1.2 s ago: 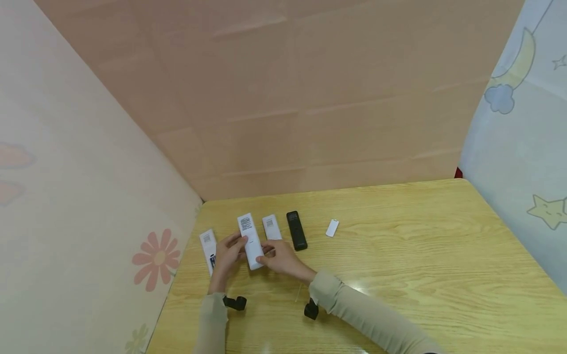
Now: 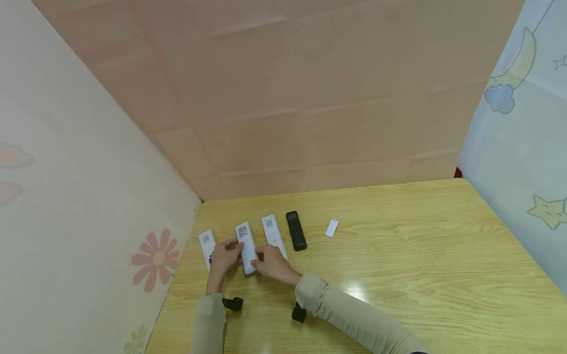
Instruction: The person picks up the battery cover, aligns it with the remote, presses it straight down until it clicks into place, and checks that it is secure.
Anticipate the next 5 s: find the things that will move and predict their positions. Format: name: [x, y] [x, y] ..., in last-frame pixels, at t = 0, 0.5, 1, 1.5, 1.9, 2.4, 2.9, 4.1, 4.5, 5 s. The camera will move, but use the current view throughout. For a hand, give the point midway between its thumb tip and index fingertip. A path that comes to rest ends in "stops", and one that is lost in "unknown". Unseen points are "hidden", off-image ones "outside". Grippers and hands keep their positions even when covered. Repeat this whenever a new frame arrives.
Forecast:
white remote with small QR code: [207, 246] [207, 246] [207, 246] [207, 246] [207, 246] [207, 246] [207, 246] [211, 257] stops
left hand: [243, 244] [242, 245] [243, 246] [238, 243] [232, 240] [228, 240] [221, 241] [208, 248] stops
right hand: [254, 262] [253, 266] [254, 264] [259, 258] [265, 255] [277, 246] [292, 239] [312, 230] [318, 227] [328, 226]

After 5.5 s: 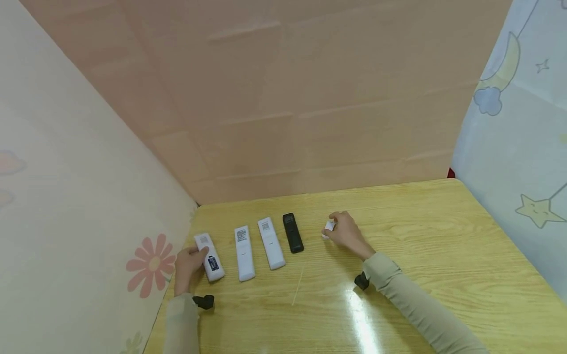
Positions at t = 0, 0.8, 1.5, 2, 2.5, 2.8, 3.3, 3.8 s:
white remote with small QR code: [210, 257] [211, 255] [217, 253] [222, 251] [228, 251] [232, 249] [239, 244] [248, 240]
white battery cover: [329, 228] [328, 228] [329, 229] [330, 230] [331, 228] [333, 224] [336, 222] [341, 218]
left hand: [204, 253] [206, 249] [212, 246] [219, 244] [224, 241] [228, 238] [235, 234] [246, 229]
right hand: [332, 226] [333, 230] [336, 225] [336, 225] [339, 222] [341, 219] [344, 217] [348, 211]

